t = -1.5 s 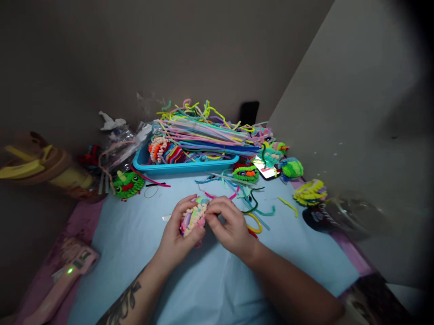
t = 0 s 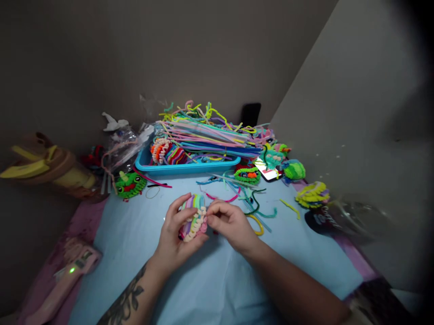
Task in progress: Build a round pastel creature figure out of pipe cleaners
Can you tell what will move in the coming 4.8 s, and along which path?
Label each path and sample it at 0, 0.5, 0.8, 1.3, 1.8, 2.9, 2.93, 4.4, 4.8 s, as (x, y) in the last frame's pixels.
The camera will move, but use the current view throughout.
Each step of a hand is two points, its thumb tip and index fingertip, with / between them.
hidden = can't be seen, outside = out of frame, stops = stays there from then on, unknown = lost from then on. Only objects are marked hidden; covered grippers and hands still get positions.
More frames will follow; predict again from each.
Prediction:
left hand: (203, 233)/(197, 212) (204, 233)/(201, 212) (203, 232)/(204, 213) (204, 231)/(205, 213) (204, 230)/(202, 211) (204, 233)/(203, 213) (205, 234)/(203, 213) (204, 233)/(207, 218) (205, 231)/(204, 213)
right hand: (206, 218)/(207, 221) (204, 219)/(206, 225) (206, 220)/(208, 225) (208, 223)/(209, 224) (208, 223)/(213, 214) (206, 218)/(211, 217) (206, 218)/(213, 216) (208, 223)/(214, 212) (208, 220)/(214, 209)

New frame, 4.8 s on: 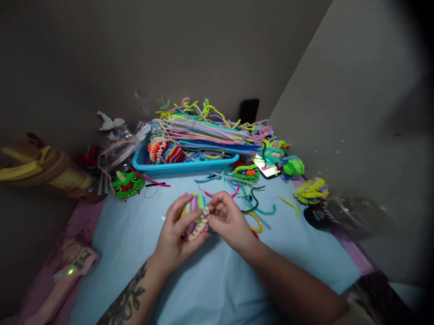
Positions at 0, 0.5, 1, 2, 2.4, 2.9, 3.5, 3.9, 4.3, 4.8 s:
left hand: (203, 230)/(202, 212) (200, 226)/(194, 205) (202, 225)/(199, 208) (202, 226)/(201, 208) (204, 227)/(205, 210) (204, 225)/(199, 206) (204, 226)/(198, 206) (204, 229)/(199, 209) (204, 231)/(203, 211) (204, 228)/(201, 207)
right hand: (206, 218)/(212, 207) (206, 217)/(209, 208) (210, 215)/(215, 207) (205, 211)/(213, 205) (204, 211)/(212, 205) (206, 208)/(212, 201) (205, 214)/(209, 201) (204, 217)/(209, 202) (204, 219)/(213, 204) (204, 215)/(211, 200)

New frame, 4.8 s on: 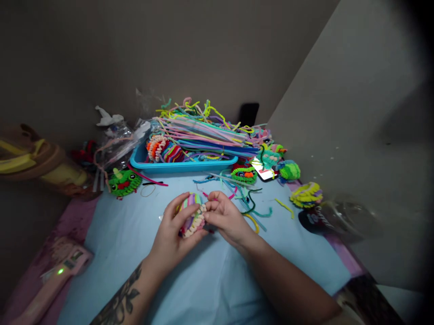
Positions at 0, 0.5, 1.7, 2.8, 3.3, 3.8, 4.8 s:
round pastel pipe cleaner creature: (193, 216) (204, 210) (189, 200) (186, 203) stops
left hand: (202, 229)/(200, 207) (179, 215)/(173, 187) (173, 204)/(174, 193) (181, 213)/(175, 191) (186, 214)/(170, 194) (187, 216)/(171, 194) (194, 219)/(169, 197)
right hand: (203, 215)/(209, 201) (214, 201)/(215, 192) (203, 208)/(203, 202) (200, 216)/(204, 208) (204, 212)/(205, 209) stops

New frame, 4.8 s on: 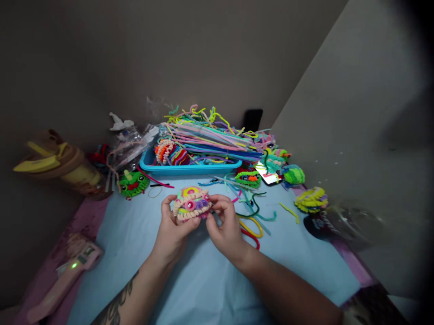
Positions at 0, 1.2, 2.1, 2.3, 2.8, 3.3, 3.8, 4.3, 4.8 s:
round pastel pipe cleaner creature: (192, 204) (190, 203) (185, 199) (188, 205) (196, 206) (196, 207) (194, 205) (181, 217) (180, 215)
left hand: (200, 219)/(177, 197) (195, 217)/(176, 195) (179, 208)/(175, 191) (172, 211)/(176, 196) (189, 220)/(185, 190) (192, 220)/(182, 192) (178, 200)/(179, 195) (161, 200)/(167, 200) (169, 230)/(175, 199)
right hand: (209, 215)/(212, 209) (211, 212)/(209, 214) (211, 210)/(212, 204) (205, 214)/(212, 194) (204, 214)/(210, 192) (203, 215)/(208, 193) (213, 212)/(210, 191) (204, 232)/(194, 202) (201, 232)/(194, 201)

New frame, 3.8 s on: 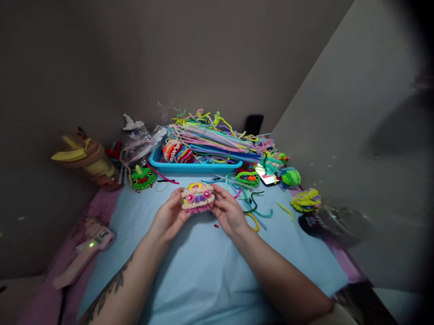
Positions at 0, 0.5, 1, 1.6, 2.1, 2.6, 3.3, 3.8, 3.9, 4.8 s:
round pastel pipe cleaner creature: (197, 198) (186, 208) stops
bundle of multicolored pipe cleaners: (218, 143) (218, 143) (218, 143) (218, 143) (218, 143) (219, 139) (224, 139) (226, 137) (226, 137) (222, 141)
left hand: (184, 192)/(185, 188) (168, 192)/(173, 193) (174, 220)/(180, 192) (162, 205)/(172, 196) (166, 210)/(179, 192) (161, 207)/(173, 189) stops
right hand: (214, 204)/(213, 186) (206, 222)/(198, 195) (203, 223)/(198, 195) (203, 219)/(202, 201) (217, 173)/(212, 174) (200, 147)/(199, 148) (211, 141)/(211, 141) (214, 134)/(214, 137) (214, 134)/(214, 137) (198, 145)/(197, 145)

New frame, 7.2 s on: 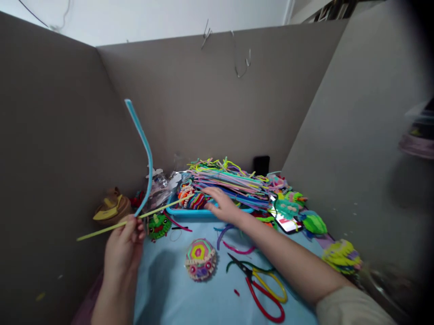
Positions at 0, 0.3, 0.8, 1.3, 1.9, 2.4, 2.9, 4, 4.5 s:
long light blue pipe cleaner: hidden (183, 197) (176, 219) outside outside outside (123, 221) (184, 205) (215, 209)
right hand: (207, 204)/(201, 193) (202, 230)/(200, 230) (218, 232)/(216, 220) outside (217, 319)/(218, 309) (203, 312)/(200, 319) (190, 279)/(187, 272) (211, 265)/(206, 269) (211, 268)/(204, 273)

